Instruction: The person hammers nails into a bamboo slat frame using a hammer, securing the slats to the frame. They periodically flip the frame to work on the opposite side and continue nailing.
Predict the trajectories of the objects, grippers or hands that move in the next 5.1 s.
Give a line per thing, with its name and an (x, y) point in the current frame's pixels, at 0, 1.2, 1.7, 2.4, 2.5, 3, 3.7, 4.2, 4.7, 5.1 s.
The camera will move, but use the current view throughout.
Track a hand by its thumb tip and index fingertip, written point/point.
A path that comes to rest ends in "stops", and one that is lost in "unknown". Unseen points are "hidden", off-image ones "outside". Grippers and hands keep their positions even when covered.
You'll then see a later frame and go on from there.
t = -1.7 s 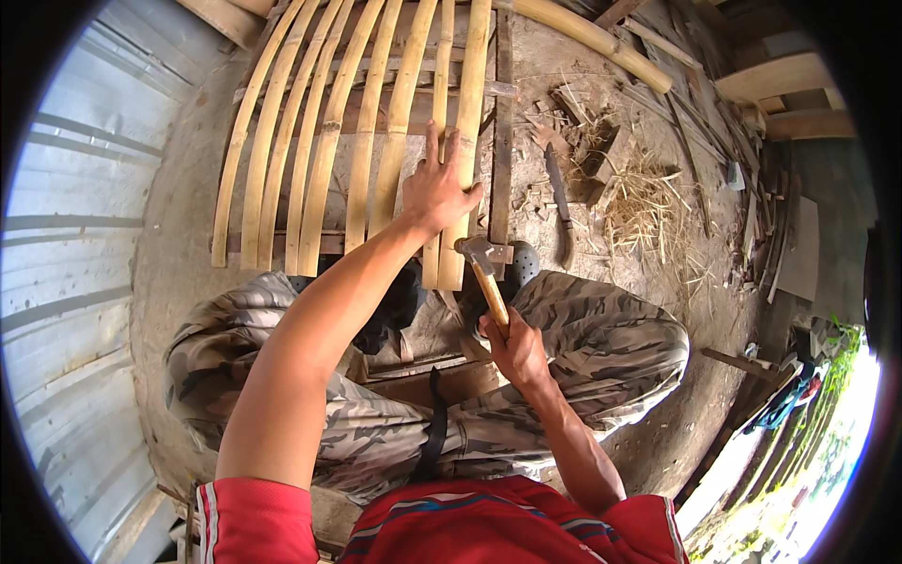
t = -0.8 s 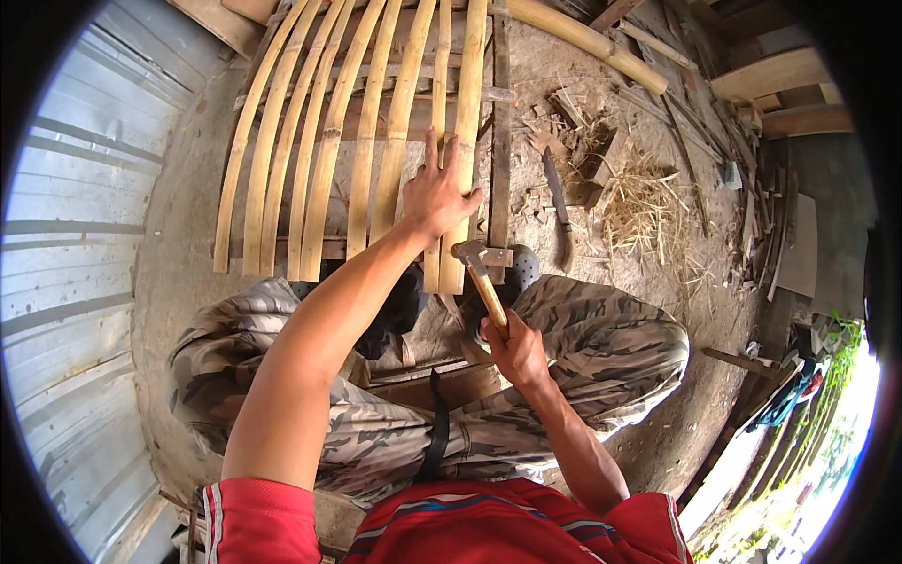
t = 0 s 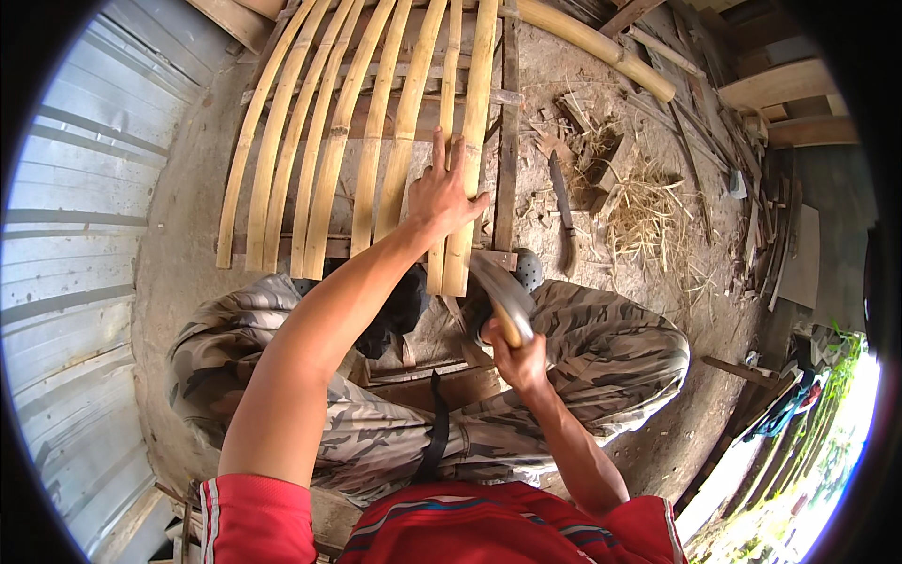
claw hammer with wooden handle: (507, 316) (498, 293) (504, 296) (487, 297) (511, 318) (521, 334) (491, 295) (507, 284) (517, 284) (504, 294)
right hand: (492, 327)/(497, 330) (492, 324)/(500, 337) (491, 320)/(499, 331) (485, 324)/(493, 332) (490, 327)/(493, 332) (489, 327)/(495, 328) (488, 321)/(491, 330) (498, 313)/(505, 327) (500, 304)/(507, 320) (497, 314)/(501, 315)

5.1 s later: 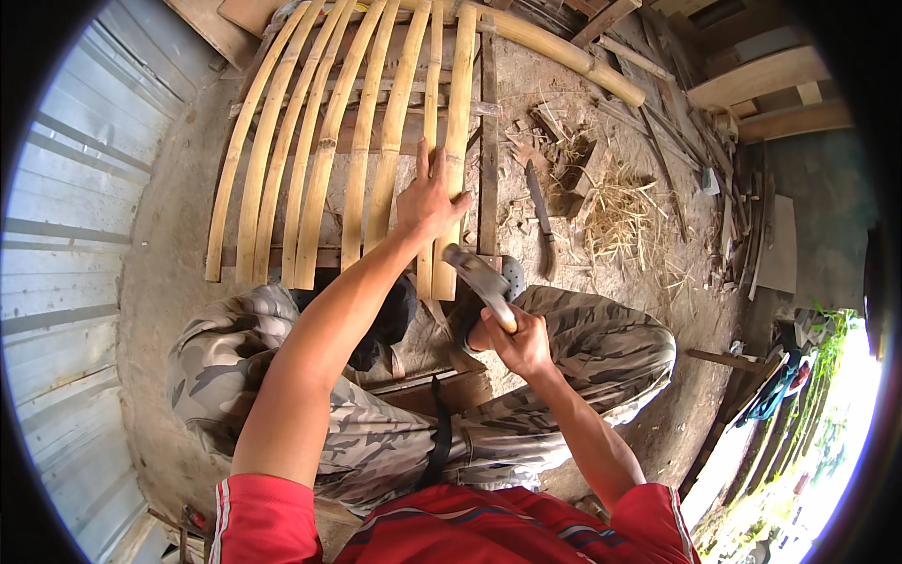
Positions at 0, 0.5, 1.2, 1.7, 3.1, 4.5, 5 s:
claw hammer with wooden handle: (495, 299) (493, 299) (501, 295) (503, 299) (504, 154) (530, 201) (504, 162)
left hand: (468, 197)/(435, 149) (473, 197)/(439, 147) (471, 199)/(436, 151) (474, 198)/(438, 152) (438, 320)/(439, 275) (368, 169)/(346, 187) (308, 152)/(300, 164)
right hand: (489, 317)/(492, 319) (492, 318)/(495, 321) (493, 310)/(501, 317) (493, 311)/(501, 318) (515, 191)/(539, 203) (558, 233)/(569, 229) (522, 193)/(536, 193)

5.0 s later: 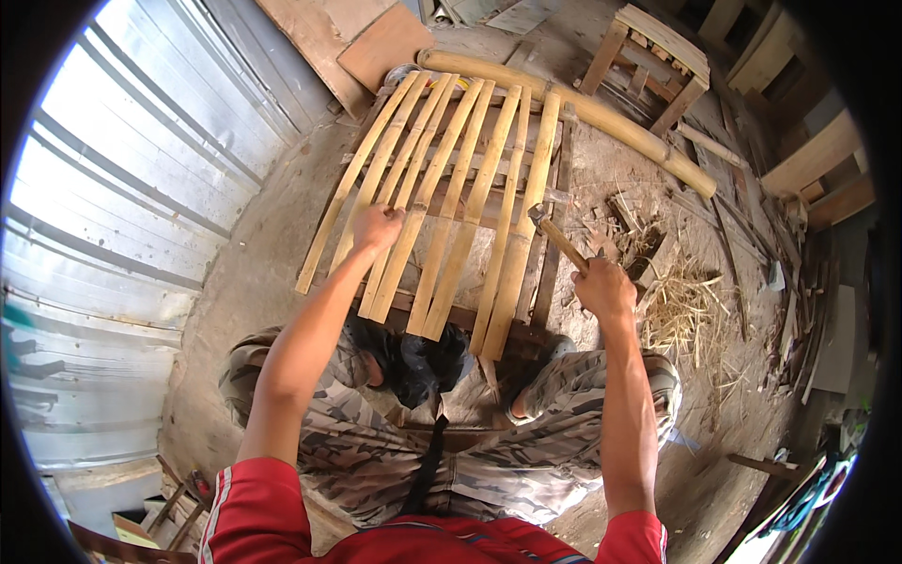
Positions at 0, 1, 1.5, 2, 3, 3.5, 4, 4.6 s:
claw hammer with wooden handle: (564, 245) (571, 233) (593, 232) (594, 240) (544, 301) (501, 325) (584, 274) (589, 140)
wooden frame with bamboo slats: (443, 211) (443, 211) (449, 210) (454, 217) (481, 169) (482, 178) (479, 166) (481, 181)
left hand: (402, 210)/(394, 218) (431, 215)/(405, 186) (336, 200)/(319, 222) (327, 174)/(318, 194) (402, 56)/(365, 75) (407, 76)/(383, 77) (418, 68)/(392, 85) (421, 82)/(390, 83)
right hand: (574, 275)/(589, 276) (553, 246)/(564, 253) (568, 231)/(577, 244) (568, 237)/(569, 251) (521, 289)/(515, 291) (478, 311)/(475, 315) (546, 284)/(546, 286) (581, 164)/(592, 151)

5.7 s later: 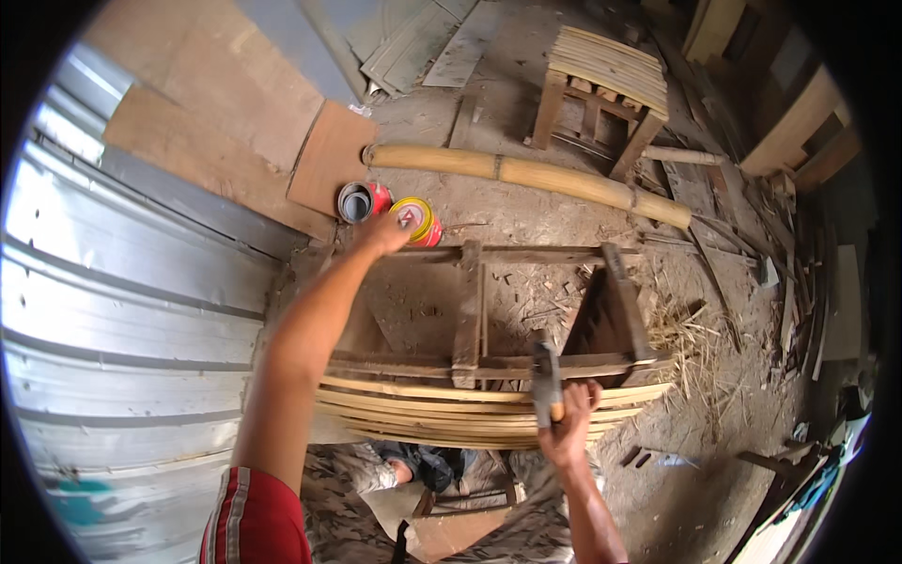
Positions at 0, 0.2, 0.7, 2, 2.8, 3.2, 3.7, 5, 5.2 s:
claw hammer with wooden handle: (550, 395) (553, 353) (484, 310) (505, 293) (588, 246) (574, 405) (625, 343) (640, 325) (630, 335)
wooden frame with bamboo slats: (472, 338) (478, 320) (410, 224) (400, 207) (469, 239) (493, 267) (474, 285) (475, 330) (465, 330)
red can with yellow lid: (414, 221) (414, 221) (416, 214) (394, 88) (448, 65) (448, 65) hidden hidden hidden
left hand: (429, 216)/(408, 221) (427, 236)/(410, 252) (440, 239)/(416, 225) (416, 161)/(401, 134) (439, 225)/(421, 206) (439, 197)/(425, 181) (349, 349)/(321, 344) (363, 348)/(346, 350) (349, 365)/(342, 373)
right hand: (551, 402)/(562, 399) (536, 373)/(546, 372) (478, 333)/(497, 316) (488, 311)/(505, 303) (559, 267)/(567, 274) (553, 414)/(554, 417) (607, 360)/(618, 358) (620, 342)/(629, 342) (608, 347)/(618, 347)

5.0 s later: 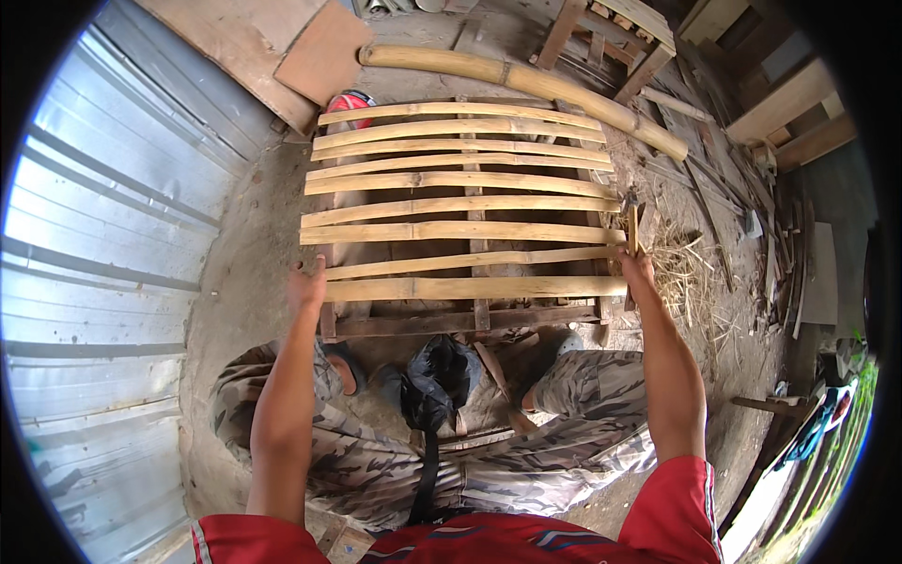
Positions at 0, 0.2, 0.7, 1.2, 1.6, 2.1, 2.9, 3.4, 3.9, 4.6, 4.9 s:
claw hammer with wooden handle: (631, 230) (621, 241) (613, 256) (613, 274) (614, 272) (621, 297) (571, 297) (573, 287) (560, 298) (575, 287) (570, 289)
wooden frame with bamboo slats: (468, 211) (458, 211) (444, 212) (444, 215) (448, 215) (447, 212) (405, 213) (401, 217) stops
left hand: (319, 257)/(296, 268) (301, 280)/(290, 299) (283, 265)/(282, 280) (282, 273)/(276, 304) (285, 267)/(277, 299) (321, 287)/(335, 293) (277, 273)/(285, 271) (319, 290)/(338, 296) (441, 373)/(440, 372) (447, 381)/(443, 372) (442, 370)/(440, 369)
right hand: (614, 247)/(619, 251) (601, 253)/(608, 258) (589, 265)/(592, 271) (590, 283)/(592, 287) (592, 282)/(593, 283) (600, 290)/(591, 295) (548, 297)/(543, 311) (546, 290)/(549, 303) (541, 323)/(543, 328) (558, 303)/(551, 311) (551, 306)/(542, 315)

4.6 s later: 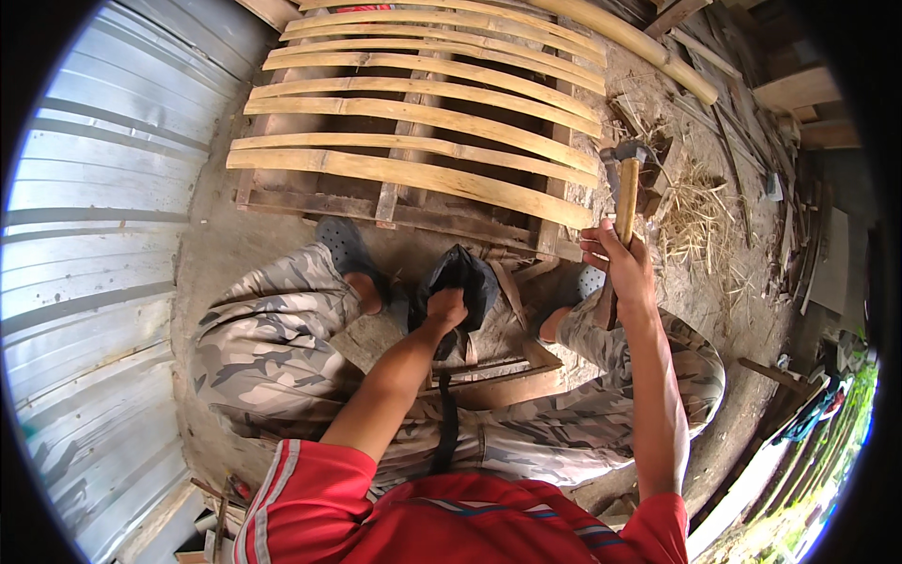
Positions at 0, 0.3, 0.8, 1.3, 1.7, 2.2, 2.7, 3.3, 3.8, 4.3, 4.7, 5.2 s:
claw hammer with wooden handle: (626, 204) (622, 205) (642, 221) (631, 211) (566, 180) (545, 181) (614, 185) (599, 190) stops
small nail: hidden hidden (457, 290) (454, 292) (437, 280) (375, 161) (380, 166) (377, 171) (386, 169) stops
left hand: (463, 304)/(459, 294) (458, 293)/(456, 292) (462, 295)/(463, 292) (459, 293)/(457, 294) (436, 284)/(434, 270) (381, 160)/(380, 155) (381, 167)/(380, 163) (380, 170)/(380, 164) (387, 173)/(389, 161) stops
right hand: (607, 219)/(595, 229) (601, 220)/(587, 231) (618, 237)/(603, 246) (609, 221)/(593, 232) (545, 203)/(536, 220) (546, 213)/(557, 191) (586, 213)/(593, 203) (579, 221)/(587, 214) stops

